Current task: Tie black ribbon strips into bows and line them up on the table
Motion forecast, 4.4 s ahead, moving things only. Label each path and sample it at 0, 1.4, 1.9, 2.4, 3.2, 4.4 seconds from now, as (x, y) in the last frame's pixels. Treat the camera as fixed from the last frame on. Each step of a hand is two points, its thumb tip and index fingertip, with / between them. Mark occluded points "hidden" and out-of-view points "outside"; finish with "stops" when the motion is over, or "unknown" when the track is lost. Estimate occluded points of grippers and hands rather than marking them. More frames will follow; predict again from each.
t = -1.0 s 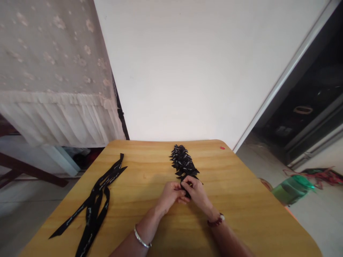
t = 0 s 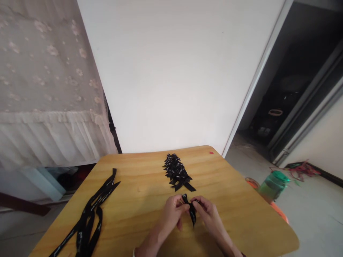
black ribbon bow: (190, 207) (183, 185) (187, 191) stops
left hand: (189, 205)/(188, 207) (168, 190)/(167, 192) (193, 191)/(182, 177) (198, 195)/(187, 178) (193, 181)/(182, 169) (194, 182)/(187, 167)
right hand: (193, 201)/(191, 203) (186, 181)/(185, 182) (197, 168)/(194, 174) (200, 169)/(195, 173) (201, 169)/(195, 174) (198, 172)/(195, 176)

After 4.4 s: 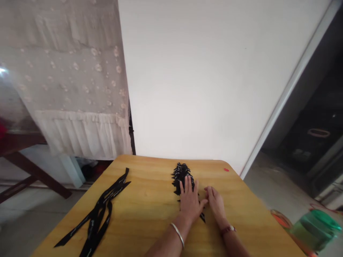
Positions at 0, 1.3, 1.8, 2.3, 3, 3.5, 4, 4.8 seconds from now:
black printed ribbon strip: (106, 220) (95, 217) (98, 211) (128, 220) (169, 241) (173, 248) outside outside
left hand: (203, 198)/(197, 179) (112, 216)/(115, 207) (116, 217)/(115, 205) (129, 214)/(138, 206) (172, 249)/(180, 238) (182, 250)/(183, 248) (167, 246)/outside (161, 245)/(170, 240)

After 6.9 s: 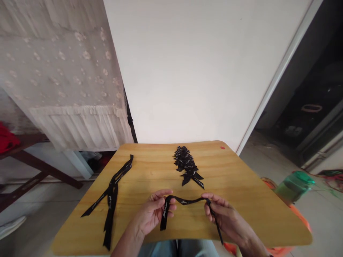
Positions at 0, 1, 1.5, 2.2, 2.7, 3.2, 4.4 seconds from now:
black printed ribbon strip: (185, 202) (184, 202) (176, 196) (177, 187) (177, 179) (184, 182) (188, 186)
left hand: (166, 199)/(170, 192) (167, 200)/(168, 191) (157, 197)/(159, 189) (154, 195)/(152, 185) (159, 188)/(156, 178) (169, 184)/(168, 175) (173, 185)/(174, 178)

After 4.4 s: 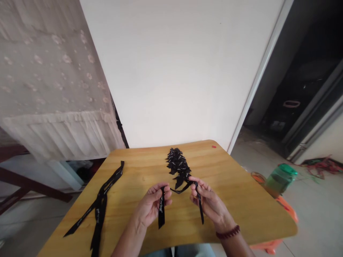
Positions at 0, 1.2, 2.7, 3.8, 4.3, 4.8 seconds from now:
black printed ribbon strip: (178, 191) (179, 181) (178, 177) (180, 179) (182, 182) (182, 180)
left hand: (163, 191)/(165, 184) (165, 179)/(164, 177) (165, 177)/(166, 176) stops
right hand: (198, 188)/(193, 178) (197, 184)/(193, 178) (196, 179)/(198, 176) stops

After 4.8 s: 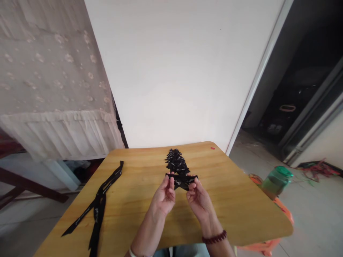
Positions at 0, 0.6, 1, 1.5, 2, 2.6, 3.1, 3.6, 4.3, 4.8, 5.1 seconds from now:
black printed ribbon strip: (181, 180) (180, 185) (177, 188) (172, 188) (167, 186) (165, 183) stops
left hand: (167, 178)/(168, 175) (168, 181)/(167, 176) (167, 181)/(168, 179) (166, 185)/(168, 179) (163, 179)/(164, 179) (162, 177)/(163, 177) (163, 179)/(165, 176) (163, 178)/(162, 177) (164, 177)/(164, 178) (166, 179)/(166, 178) (167, 182)/(167, 179)
right hand: (195, 178)/(196, 178) (189, 182)/(193, 180) (187, 182)/(188, 181) (179, 181)/(179, 179) (170, 176)/(173, 177) (168, 175)/(171, 175) (170, 174)/(172, 174) (170, 175)/(172, 175) (168, 174)/(169, 176) (168, 173)/(168, 173) (165, 177)/(166, 174)

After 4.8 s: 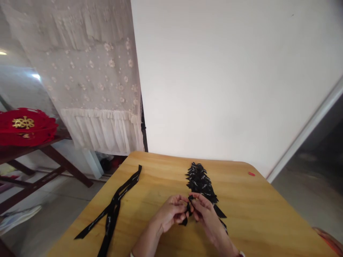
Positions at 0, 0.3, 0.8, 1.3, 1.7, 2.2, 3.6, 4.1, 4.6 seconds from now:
black printed ribbon strip: (188, 208) (188, 209) (186, 211) (184, 217) (188, 210) (187, 206) (188, 212) (186, 214) (187, 208)
left hand: (188, 206)/(188, 202) (189, 209)/(188, 204) (188, 209)/(188, 206) (186, 212)/(187, 207) (187, 203)/(186, 201) (187, 203)/(186, 205) (186, 213)/(186, 206) (188, 211)/(186, 211) (189, 208)/(185, 207)
right hand: (191, 198)/(190, 196) (187, 203)/(187, 196) (186, 207)/(186, 197) (185, 213)/(181, 205) (189, 202)/(185, 205) (189, 203)/(191, 211) (191, 208)/(192, 208) (189, 209)/(188, 212) (190, 206)/(189, 211)

